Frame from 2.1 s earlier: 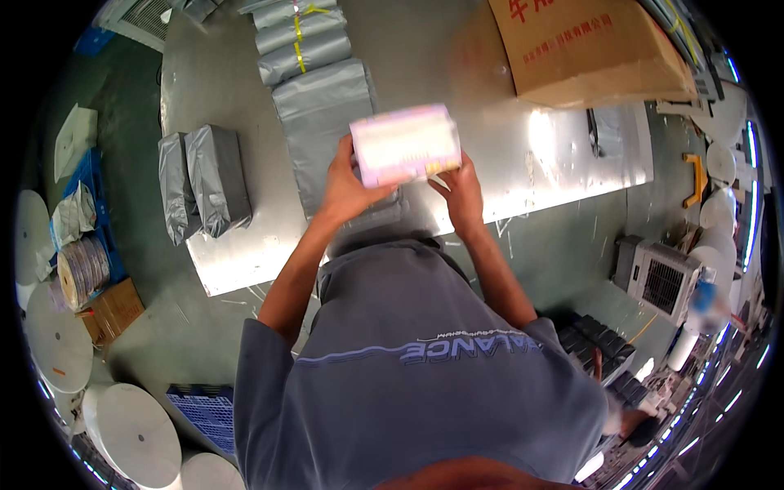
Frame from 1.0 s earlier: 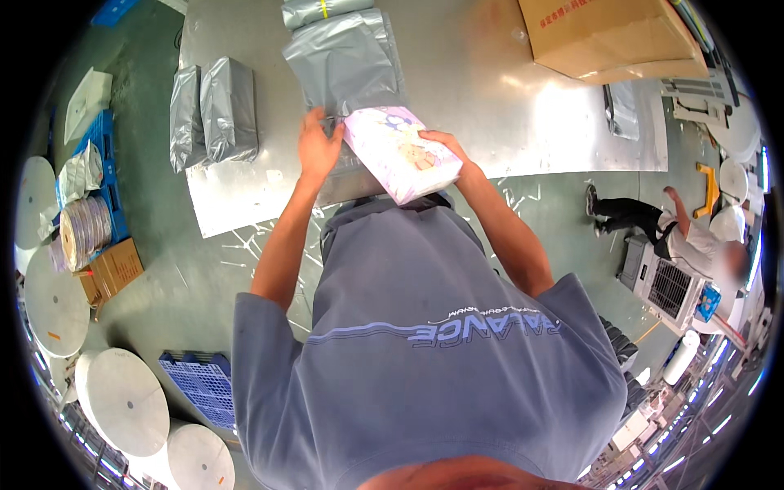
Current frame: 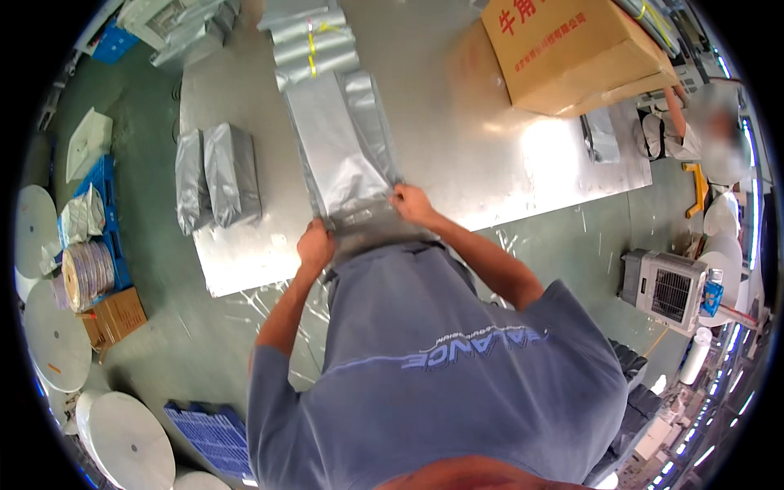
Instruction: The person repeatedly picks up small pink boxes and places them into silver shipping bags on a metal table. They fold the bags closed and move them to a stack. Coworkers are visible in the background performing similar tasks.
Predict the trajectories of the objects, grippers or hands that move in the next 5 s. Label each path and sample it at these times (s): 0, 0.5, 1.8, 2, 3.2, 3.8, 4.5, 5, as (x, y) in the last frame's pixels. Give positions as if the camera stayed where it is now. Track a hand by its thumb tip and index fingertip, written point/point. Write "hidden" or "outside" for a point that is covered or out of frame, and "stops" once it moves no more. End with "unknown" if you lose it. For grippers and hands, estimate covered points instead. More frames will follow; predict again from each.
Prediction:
silver shipping bag: (341, 147) (340, 147) (335, 149) (307, 159) (205, 170) stops
filled silver shipping bag: (191, 181) (191, 181) (191, 181) (191, 181) (199, 111) stops
filled silver shipping bag: (232, 174) (232, 174) (232, 174) (232, 174) (202, 138) stops
pink tissue pack: hidden hidden hidden hidden hidden hidden (425, 3) (417, 63)
left hand: (328, 232)/(322, 228) (388, 209)/(388, 205) (313, 180)/(314, 179) (301, 182)/(279, 180) (216, 105)/(202, 98) (218, 131)/(198, 122) (212, 134)/(194, 125) (240, 109)/(223, 97)
right hand: (390, 199)/(396, 196) (393, 212)/(385, 214) (369, 169)/(369, 151) (351, 185)/(339, 160) (189, 198)/(188, 216) (423, 102)/(421, 98) outside (427, 77)/(447, 55)

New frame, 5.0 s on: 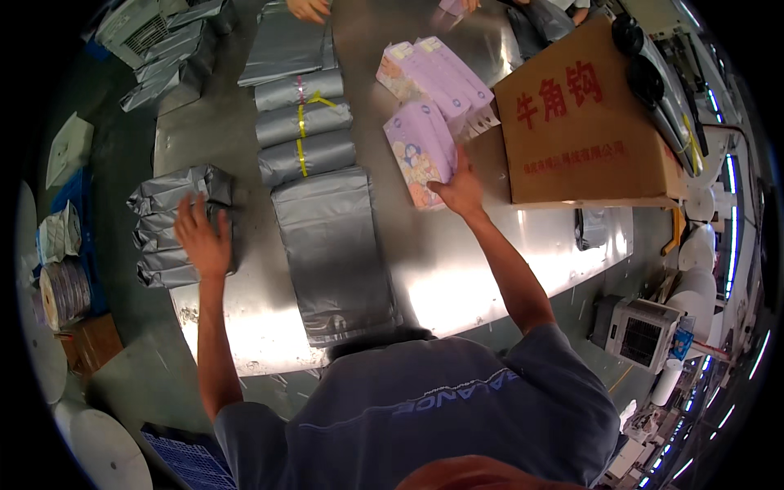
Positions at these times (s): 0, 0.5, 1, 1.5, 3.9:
pink tissue pack: (421, 153) (408, 275) (400, 317) (376, 318) hidden
silver shipping bag: (333, 255) (334, 255) (322, 233) (331, 245) (335, 264)
left hand: (221, 210)/(200, 192) (340, 296)/(341, 284) (327, 290)/(325, 287) (324, 304)/(328, 296) (320, 330)/(322, 322)
right hand: (432, 180)/(456, 150) (438, 279)/(415, 274) (448, 332)/(424, 321) (411, 321)/(393, 309) (394, 304)/(386, 300)

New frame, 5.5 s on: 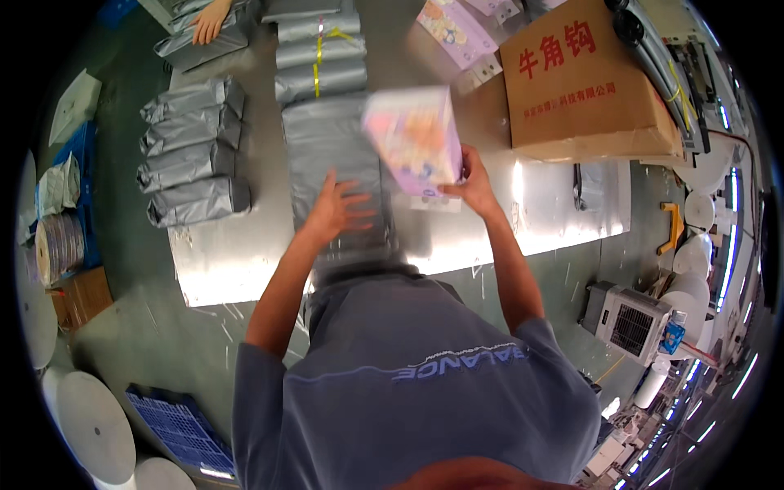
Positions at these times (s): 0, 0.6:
pink tissue pack: (414, 141) (391, 226)
left hand: (344, 168)/(369, 179) (326, 229)/(324, 218)
right hand: (440, 176)/(449, 148) (418, 208)/(394, 209)

